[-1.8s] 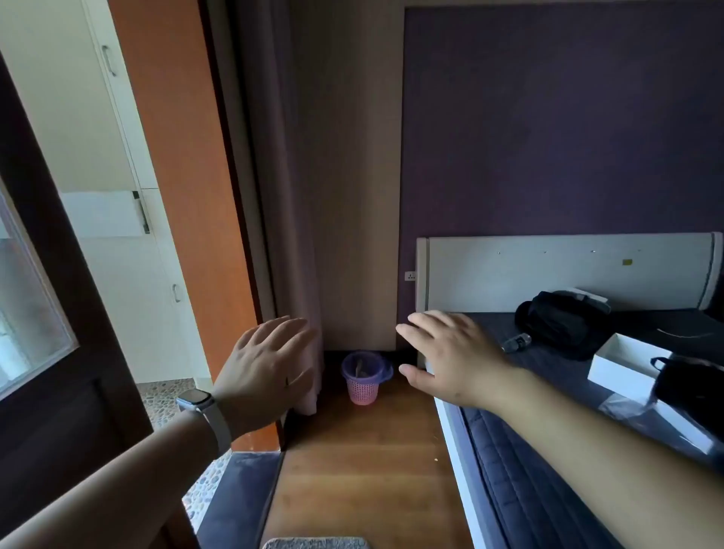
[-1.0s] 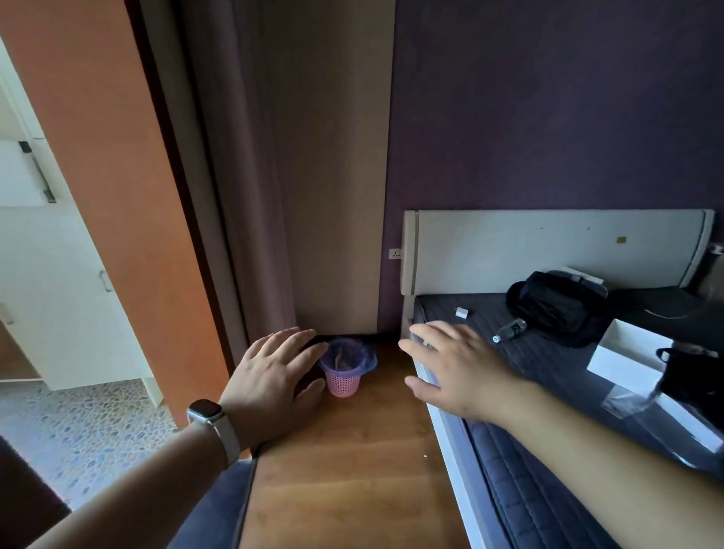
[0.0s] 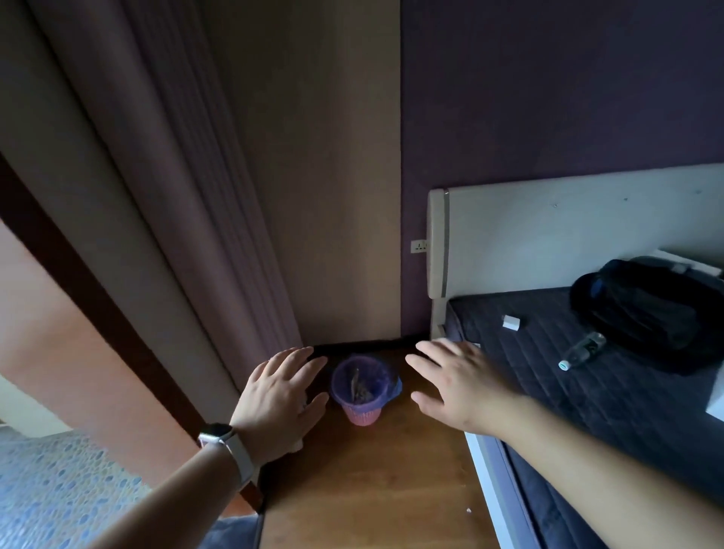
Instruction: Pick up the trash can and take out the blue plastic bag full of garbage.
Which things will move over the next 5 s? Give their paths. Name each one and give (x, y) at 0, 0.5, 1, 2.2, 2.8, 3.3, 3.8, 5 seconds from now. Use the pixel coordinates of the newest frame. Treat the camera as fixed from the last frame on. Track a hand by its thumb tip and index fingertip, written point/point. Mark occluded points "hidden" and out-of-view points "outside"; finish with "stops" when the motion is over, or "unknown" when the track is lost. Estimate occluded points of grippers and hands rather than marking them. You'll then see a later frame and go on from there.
blue plastic garbage bag: (363, 383) (363, 383) (363, 383) (363, 383) (361, 381) (359, 366) (357, 354) (344, 254)
left hand: (324, 399)/(320, 364) (354, 309)/(348, 292) (340, 276)/(337, 270) (339, 378)/(335, 375) (328, 393)/(332, 393) (332, 374)/(332, 378) (338, 361)/(337, 365) (329, 243)/(329, 243)
right hand: (415, 396)/(417, 367) (414, 307)/(412, 290) (384, 268)/(386, 262) (389, 370)/(390, 363) (393, 377)/(394, 378) (387, 368)/(389, 368) (375, 355)/(380, 357) (351, 245)/(353, 244)

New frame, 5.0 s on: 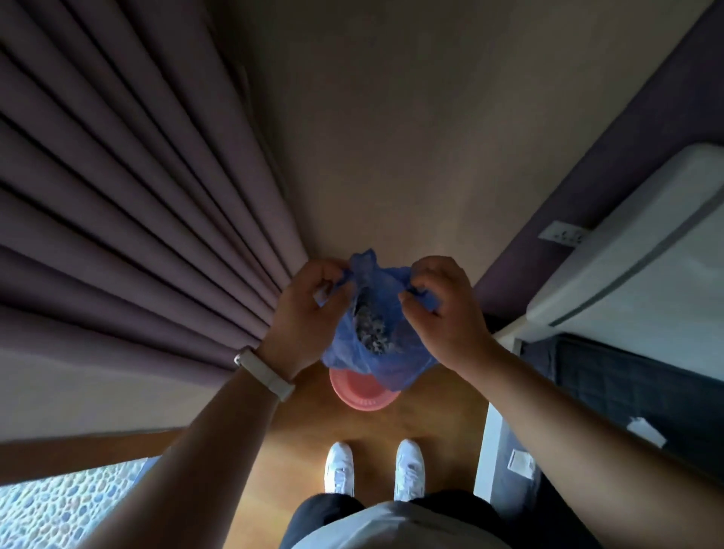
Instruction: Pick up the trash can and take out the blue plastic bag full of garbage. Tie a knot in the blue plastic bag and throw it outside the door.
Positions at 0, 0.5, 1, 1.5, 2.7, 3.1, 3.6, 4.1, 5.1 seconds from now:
blue plastic garbage bag: (376, 326) (383, 333) (398, 325) (397, 332) (449, 360) (477, 365) (460, 385) (480, 359) (497, 393)
left hand: (348, 285)/(347, 280) (355, 197)/(370, 184) (360, 148)/(397, 125) (383, 109)/(392, 70) (493, 188)/(450, 94) (465, 214)/(457, 133) (471, 210)/(459, 182) (494, 210)/(463, 201) (509, 240)/(491, 227)
right hand: (404, 294)/(412, 294) (395, 224)/(376, 216) (442, 134)/(391, 116) (409, 139)/(377, 157) (492, 118)/(485, 144) (496, 124)/(473, 155) (484, 169)/(475, 193) (516, 178)/(499, 163) (517, 302)/(527, 295)

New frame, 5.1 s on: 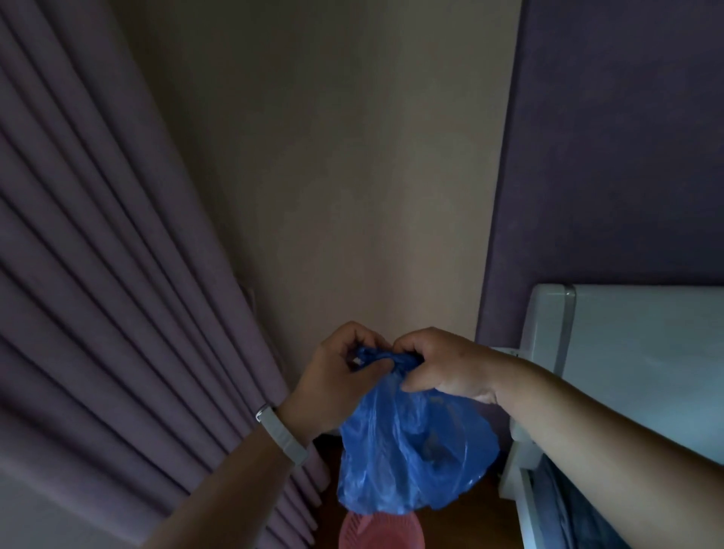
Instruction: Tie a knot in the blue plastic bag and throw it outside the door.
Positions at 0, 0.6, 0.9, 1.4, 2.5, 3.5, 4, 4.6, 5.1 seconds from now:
blue plastic garbage bag: (407, 441) (401, 438) (392, 420) (381, 373) (420, 422) (370, 504) outside hidden hidden
left hand: (387, 359)/(377, 355) (378, 336)/(369, 336) (358, 328)/(360, 330) (299, 344)/(301, 343) (388, 340)/(392, 332) (257, 385)/(273, 401) outside unknown
right hand: (401, 387)/(399, 381) (383, 339)/(374, 327) (383, 323)/(378, 325) (430, 302)/(426, 306) (388, 328)/(386, 326) (370, 452)/(372, 462) outside unknown

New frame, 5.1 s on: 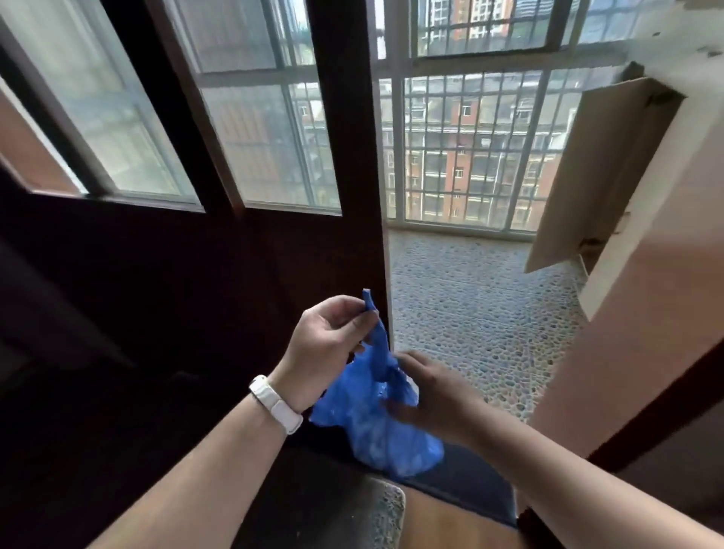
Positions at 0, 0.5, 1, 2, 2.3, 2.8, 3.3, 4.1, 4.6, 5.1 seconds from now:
blue plastic garbage bag: (373, 408) (254, 378) (25, 412) outside outside outside outside hidden hidden hidden
left hand: (375, 314)/(377, 315) (217, 287)/(218, 290) outside outside outside outside outside unknown
right hand: (383, 403)/(380, 358) (259, 377)/(251, 341) (51, 409)/(51, 374) outside outside outside outside unknown

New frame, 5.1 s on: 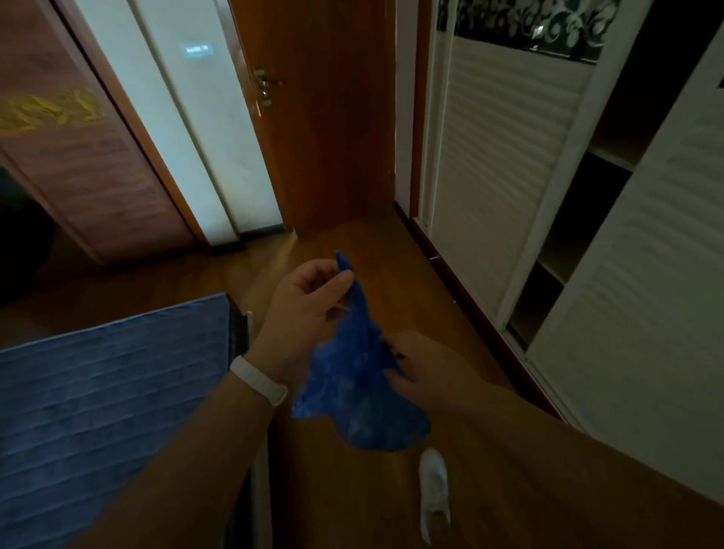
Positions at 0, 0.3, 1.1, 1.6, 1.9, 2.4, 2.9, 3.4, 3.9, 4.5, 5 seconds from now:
blue plastic garbage bag: (358, 383) (349, 265) (287, 176) (238, 143) (239, 141) (237, 116) (228, 120) (216, 128) (231, 166) (251, 204) (242, 194)
left hand: (349, 275)/(354, 275) (337, 192)/(340, 197) (277, 126)/(278, 128) (231, 104)/(233, 103) (231, 106)/(232, 106) (228, 89)/(229, 90) (219, 96)/(221, 99) (212, 109)/(213, 111) (227, 153)/(227, 154) (244, 204)/(244, 205) (235, 184)/(233, 185)
right hand: (381, 368)/(376, 351) (361, 269)/(356, 261) (300, 183)/(297, 175) (251, 151)/(248, 145) (247, 150)/(245, 147) (243, 128)/(240, 124) (235, 131)/(233, 127) (224, 138)/(222, 135) (238, 173)/(235, 171) (256, 199)/(258, 199) (241, 176)/(242, 175)

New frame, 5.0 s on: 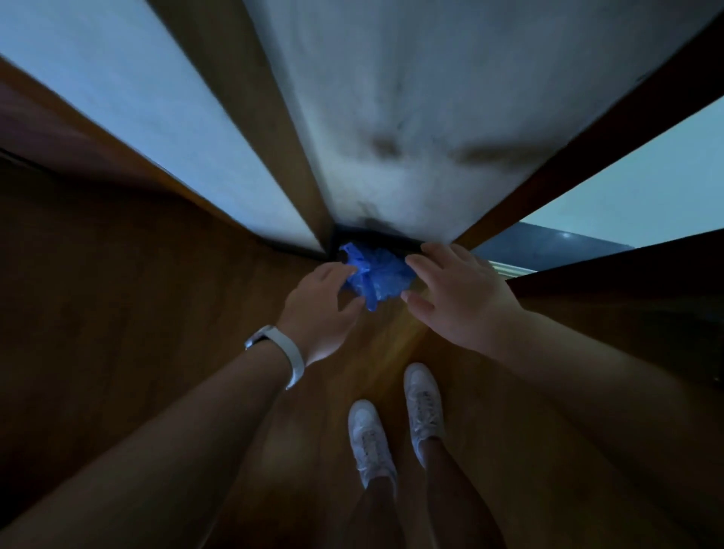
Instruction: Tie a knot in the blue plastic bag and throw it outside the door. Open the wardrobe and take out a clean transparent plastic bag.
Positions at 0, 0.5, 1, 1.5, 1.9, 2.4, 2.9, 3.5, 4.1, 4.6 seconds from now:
left hand: (362, 297)/(354, 269) (343, 481)/(323, 301) unknown
right hand: (402, 290)/(409, 252) (526, 438)/(540, 265) unknown

